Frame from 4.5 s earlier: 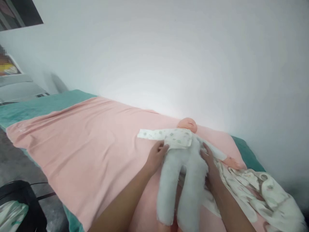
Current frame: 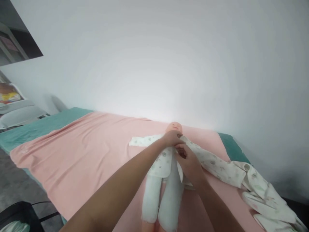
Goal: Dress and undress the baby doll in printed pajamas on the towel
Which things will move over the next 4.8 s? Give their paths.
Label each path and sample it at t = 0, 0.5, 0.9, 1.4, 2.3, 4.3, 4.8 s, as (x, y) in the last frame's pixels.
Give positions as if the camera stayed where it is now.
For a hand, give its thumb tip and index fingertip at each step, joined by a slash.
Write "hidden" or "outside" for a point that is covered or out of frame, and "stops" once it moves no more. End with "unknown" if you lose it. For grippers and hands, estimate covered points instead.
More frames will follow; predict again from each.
printed pajama top: (168, 155) (171, 152) (169, 154) (165, 154) (168, 156) (173, 148) (173, 147)
right hand: (177, 152)/(175, 147) (174, 158)/(171, 152) (174, 153)/(171, 150) (173, 163)/(173, 148) (192, 190)/(190, 180) (195, 141)/(194, 138) (203, 143)/(206, 142)

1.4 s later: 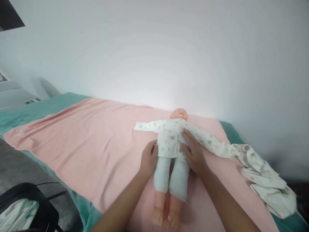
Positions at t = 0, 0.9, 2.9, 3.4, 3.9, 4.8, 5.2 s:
printed pajama top: (173, 137) (176, 138) (178, 133) (177, 133) (176, 132) (176, 129) (176, 126)
left hand: (157, 145)/(160, 141) (151, 154)/(148, 157) (160, 117)/(167, 120) (140, 117)/(141, 116) (138, 119)/(136, 118) (174, 153)/(177, 131) (170, 138)/(173, 136)
right hand: (182, 144)/(182, 131) (200, 167)/(197, 159) (200, 126)/(198, 123) (207, 128)/(209, 128) (218, 133)/(226, 132) (176, 146)/(180, 128) (192, 137)/(188, 132)

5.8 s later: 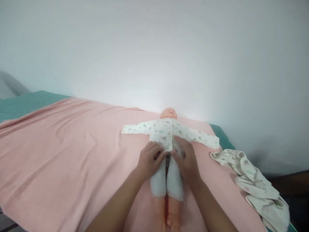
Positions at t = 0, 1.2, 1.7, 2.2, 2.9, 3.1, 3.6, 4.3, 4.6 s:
printed pajama pants: (255, 184) (255, 184) (255, 184) (255, 184) (259, 187) (267, 177) (246, 187) hidden outside
left hand: (166, 152)/(165, 153) (124, 140)/(126, 141) (136, 147)/(133, 142) (149, 154)/(151, 156) (144, 153)/(148, 155) (142, 154)/(145, 153) (197, 191)/(203, 154) unknown
right hand: (173, 148)/(176, 137) (199, 133)/(199, 134) (191, 157)/(192, 149) (220, 167)/(223, 166) (246, 161)/(250, 166) (279, 144)/(279, 152) unknown

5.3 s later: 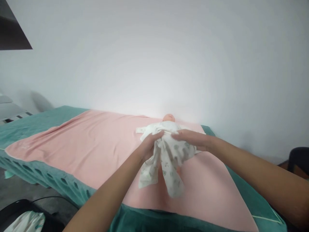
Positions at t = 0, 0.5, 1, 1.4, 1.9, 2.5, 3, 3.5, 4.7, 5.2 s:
baby doll with white cloth body: (168, 132) (168, 132) (168, 132) (173, 145) (173, 145) (169, 140) stops
printed pajama pants: (165, 158) (167, 157) (173, 176) (176, 189) (180, 171) (172, 152) (168, 150) (170, 150) (173, 153) (174, 153)
left hand: (166, 133)/(172, 134) (171, 141)/(174, 137) (177, 159)/(175, 159) (183, 175)/(183, 172) (180, 154)/(184, 155) (177, 134)/(175, 134) (168, 135)/(168, 134) (167, 133)/(169, 135) (174, 140)/(174, 139) (168, 133)/(171, 136)
right hand: (171, 138)/(167, 140) (175, 132)/(169, 132) (182, 169)/(177, 165) (184, 173)/(179, 169) (193, 169)/(184, 157) (184, 140)/(183, 140) (176, 141)/(174, 137) (167, 137)/(167, 139) (171, 132)/(170, 132) (171, 141)/(168, 138)

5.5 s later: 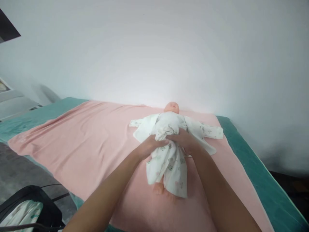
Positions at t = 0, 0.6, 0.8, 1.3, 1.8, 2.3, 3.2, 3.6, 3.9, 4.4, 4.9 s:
baby doll with white cloth body: (170, 135) (170, 135) (170, 135) (170, 135) (167, 142) stops
printed pajama pants: (168, 161) (164, 164) (163, 174) (161, 181) (161, 173) (160, 158) (162, 161) (162, 154) (164, 152) (169, 152) (168, 155)
left hand: (168, 139)/(171, 138) (148, 145)/(159, 142) (146, 175)/(156, 164) (142, 193)/(146, 188) (143, 165)/(146, 163) (149, 143)/(151, 141) (168, 132)/(162, 140) (161, 135)/(158, 137) (154, 130)/(152, 133) (153, 121)/(153, 124) (154, 134)/(155, 132)
right hand: (166, 134)/(163, 130) (161, 153)/(161, 152) (164, 156)/(166, 157) (164, 163)/(167, 163) (163, 164)/(163, 161) (159, 154)/(160, 150) (163, 145)/(168, 141) (166, 131)/(168, 129) (178, 124)/(181, 125) (187, 125)/(190, 127) (185, 135)/(186, 134)

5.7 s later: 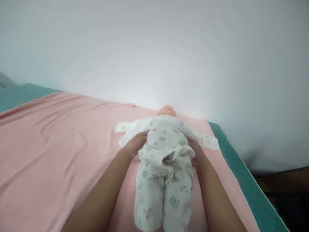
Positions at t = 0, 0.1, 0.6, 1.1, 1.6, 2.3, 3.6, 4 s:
left hand: (155, 140)/(158, 135) (155, 140)/(158, 133) (150, 138)/(153, 133) (151, 129)/(152, 127) (155, 132)/(156, 130) (160, 134)/(158, 133) (147, 134)/(148, 133) (147, 129)/(149, 131)
right hand: (180, 140)/(177, 135) (181, 140)/(177, 136) (182, 141)/(180, 139) (184, 134)/(185, 133) (175, 136)/(175, 133) (174, 131)/(178, 134) (178, 125)/(178, 128) (177, 125)/(177, 128)

